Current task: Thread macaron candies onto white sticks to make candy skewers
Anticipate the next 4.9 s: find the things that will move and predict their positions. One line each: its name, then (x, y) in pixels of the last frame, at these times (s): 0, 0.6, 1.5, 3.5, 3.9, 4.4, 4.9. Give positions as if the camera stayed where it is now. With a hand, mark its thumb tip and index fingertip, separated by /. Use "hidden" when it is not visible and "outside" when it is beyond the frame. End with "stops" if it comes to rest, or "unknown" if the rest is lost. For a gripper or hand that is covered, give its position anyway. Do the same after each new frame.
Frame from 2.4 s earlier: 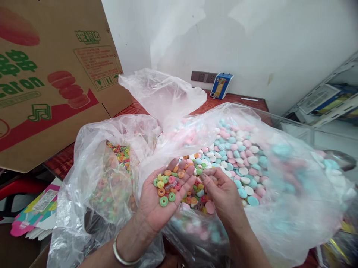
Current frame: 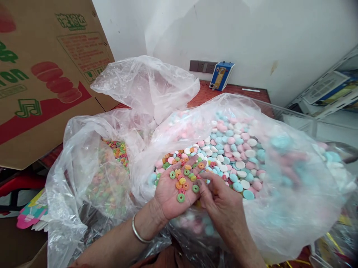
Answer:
handful of colorful ring candies: (185, 180) (185, 188) (183, 169) hidden hidden hidden hidden
handful of colorful ring candies: hidden hidden hidden hidden (170, 178) (188, 176) (189, 176)
left hand: (184, 161)/(197, 153) (188, 162)/(201, 166) (172, 148)/(191, 143) unknown
right hand: (199, 183)/(196, 179) (186, 173)/(189, 178) (191, 204)/(182, 193) (207, 182)/(203, 189) (208, 181)/(203, 186) (208, 184)/(204, 174) (207, 175)/(204, 168)

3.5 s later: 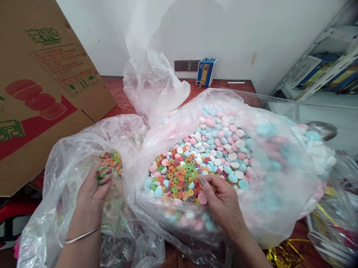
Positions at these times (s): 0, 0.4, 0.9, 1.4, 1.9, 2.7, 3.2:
handful of colorful ring candies: hidden (162, 181) (182, 176) (183, 175) (180, 174) (173, 171) (176, 175)
right hand: (201, 179)/(199, 186) (202, 177)/(198, 183) (201, 181)/(197, 171) (199, 172)/(196, 165) (185, 184)/(178, 177) (187, 181)/(181, 173) (186, 170)/(186, 176)

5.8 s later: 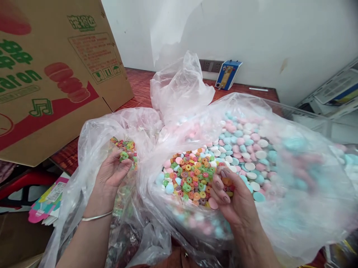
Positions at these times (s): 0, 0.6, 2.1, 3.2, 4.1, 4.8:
handful of colorful ring candies: (124, 156) (192, 169) hidden hidden hidden hidden
small bunch of ring candy pieces: (227, 183) hidden (233, 188) (240, 184) (229, 182) (229, 186)
left hand: (124, 154)/(125, 152) (179, 152)/(194, 148) (178, 141)/(208, 139) (124, 151)/(127, 149) (130, 148)/(121, 144) (129, 152)/(124, 150)

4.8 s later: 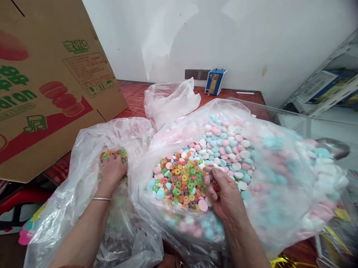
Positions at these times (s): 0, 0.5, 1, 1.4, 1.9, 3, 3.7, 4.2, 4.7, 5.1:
handful of colorful ring candies: hidden hidden hidden hidden (157, 187) (185, 178) (187, 176) (186, 179) (189, 179) (187, 176)
small bunch of ring candy pieces: (215, 187) (213, 184) (213, 185) (213, 186) (213, 185) hidden (226, 180) (226, 178) (225, 175) (225, 173)
left hand: (123, 160)/(119, 158) (113, 163)/(112, 160) (126, 157)/(128, 153) (130, 162)/(131, 163) (159, 165)/(164, 164) (182, 159)/(195, 154) (178, 159)/(192, 153) (182, 159)/(196, 153) (180, 158)/(193, 154) (176, 157)/(192, 152)
right hand: (213, 168)/(205, 170) (211, 167)/(203, 170) (210, 168)/(204, 171) (210, 169)/(204, 172) (210, 170)/(205, 172) (194, 172)/(191, 172) (228, 165)/(220, 171) (197, 171)/(195, 172) (204, 166)/(199, 162) (219, 158)/(214, 164)

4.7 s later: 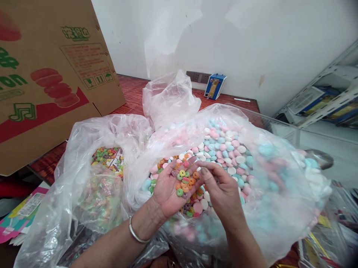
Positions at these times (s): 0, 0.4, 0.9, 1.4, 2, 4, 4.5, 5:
handful of colorful ring candies: (186, 181) (184, 178) (182, 172) (181, 172) (179, 171) hidden hidden hidden
small bunch of ring candy pieces: (223, 180) (223, 178) hidden hidden hidden (194, 81) hidden hidden
left hand: (178, 160)/(192, 157) (174, 158)/(190, 154) (171, 156)/(185, 148) (171, 156)/(186, 149) (168, 154)/(182, 147) (137, 164)/(147, 163) unknown
right hand: (202, 170)/(197, 165) (217, 162)/(212, 168) (188, 193)/(179, 183) (198, 185)/(190, 177) (206, 178)/(200, 179) (196, 70)/(194, 78) unknown

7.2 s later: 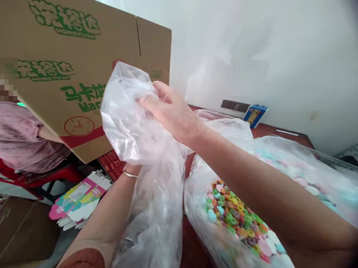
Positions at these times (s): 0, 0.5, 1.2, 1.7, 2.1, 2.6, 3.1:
clear plastic bag of ring candies: (148, 164) (154, 131) (164, 164) (160, 172) (171, 186) stops
right hand: (139, 94)/(141, 93) (163, 143)/(160, 123) (173, 193)/(169, 193) (175, 232)/(177, 233) (274, 265)/(277, 241) outside outside

